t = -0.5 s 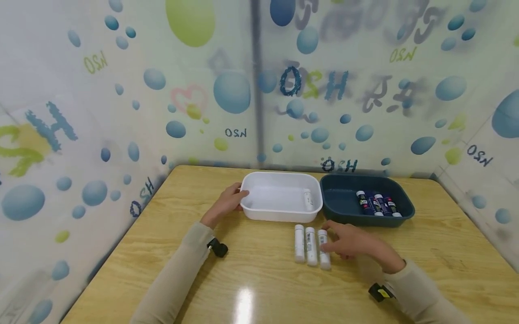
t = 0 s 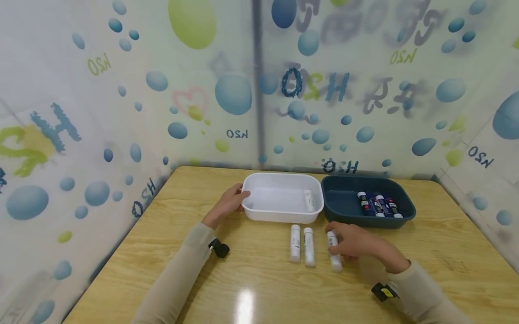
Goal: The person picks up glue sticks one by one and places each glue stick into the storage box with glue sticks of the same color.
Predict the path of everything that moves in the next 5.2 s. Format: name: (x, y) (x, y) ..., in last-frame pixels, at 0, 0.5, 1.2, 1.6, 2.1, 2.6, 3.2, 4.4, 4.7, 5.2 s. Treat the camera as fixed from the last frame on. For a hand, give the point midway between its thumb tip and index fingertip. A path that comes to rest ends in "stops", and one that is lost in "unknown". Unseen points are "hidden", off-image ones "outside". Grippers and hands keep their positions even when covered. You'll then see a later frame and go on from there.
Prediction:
white glue stick: (334, 251) (341, 251) (343, 249) (342, 244) (340, 234) (332, 210) (315, 178) (301, 192) (301, 196) (301, 200)
right hand: (323, 243) (330, 245) (329, 242) (328, 237) (327, 226) (319, 200) (304, 170) (293, 181) (292, 185) (292, 190)

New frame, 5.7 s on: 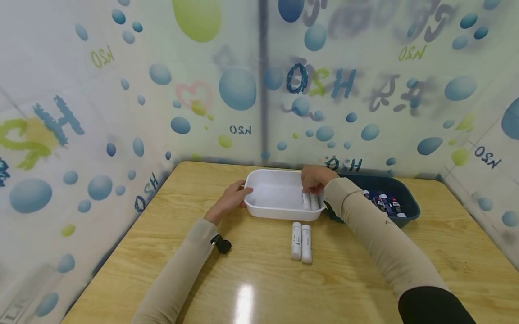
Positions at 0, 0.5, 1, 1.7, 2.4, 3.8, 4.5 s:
white glue stick: (307, 244) (307, 244) (307, 244) (307, 244) (307, 244) (313, 245) (318, 245)
right hand: (301, 192) (301, 191) (299, 182) (315, 192) (316, 224) (309, 235) (307, 234)

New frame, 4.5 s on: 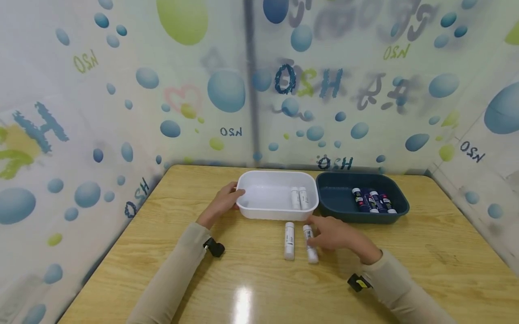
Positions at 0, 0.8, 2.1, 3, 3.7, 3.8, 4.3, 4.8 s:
white glue stick: (311, 244) (316, 247) (319, 237) (320, 211) (310, 193) (307, 191) (300, 176) (294, 170)
right hand: (300, 234) (302, 242) (305, 230) (307, 203) (297, 185) (296, 182) (290, 169) (283, 162)

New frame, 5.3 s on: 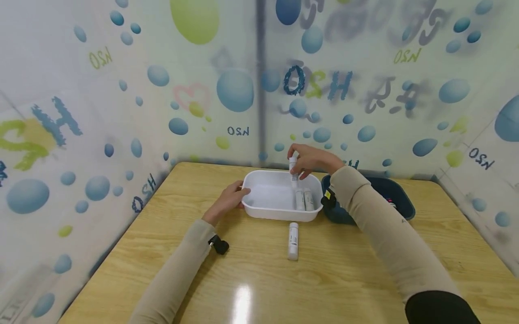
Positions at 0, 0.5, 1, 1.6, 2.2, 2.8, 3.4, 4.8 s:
white glue stick: (294, 173) (292, 185) (293, 192) (295, 196) stops
right hand: (285, 165) (284, 174) (284, 182) (288, 187) (290, 193) (289, 191) (287, 182) (294, 204)

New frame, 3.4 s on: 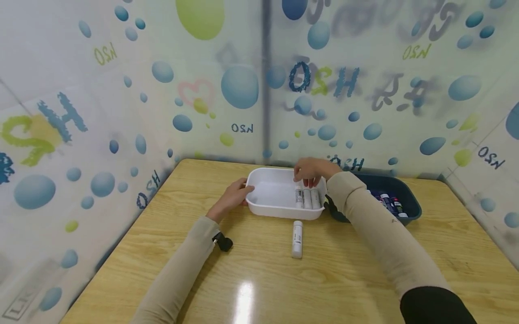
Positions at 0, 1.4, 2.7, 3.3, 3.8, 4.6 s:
right hand: (291, 180) (299, 203) (289, 230) (289, 233) stops

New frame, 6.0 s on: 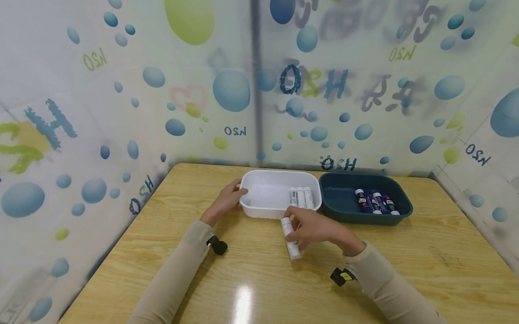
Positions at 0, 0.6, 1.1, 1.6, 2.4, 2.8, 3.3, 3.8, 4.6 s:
white glue stick: (290, 238) (291, 232) (288, 224) (286, 212) (282, 190) (280, 175) (277, 163) (277, 161) (283, 175)
right hand: (280, 231) (282, 224) (279, 216) (277, 204) (273, 181) (271, 167) (269, 157) (270, 154) (277, 170)

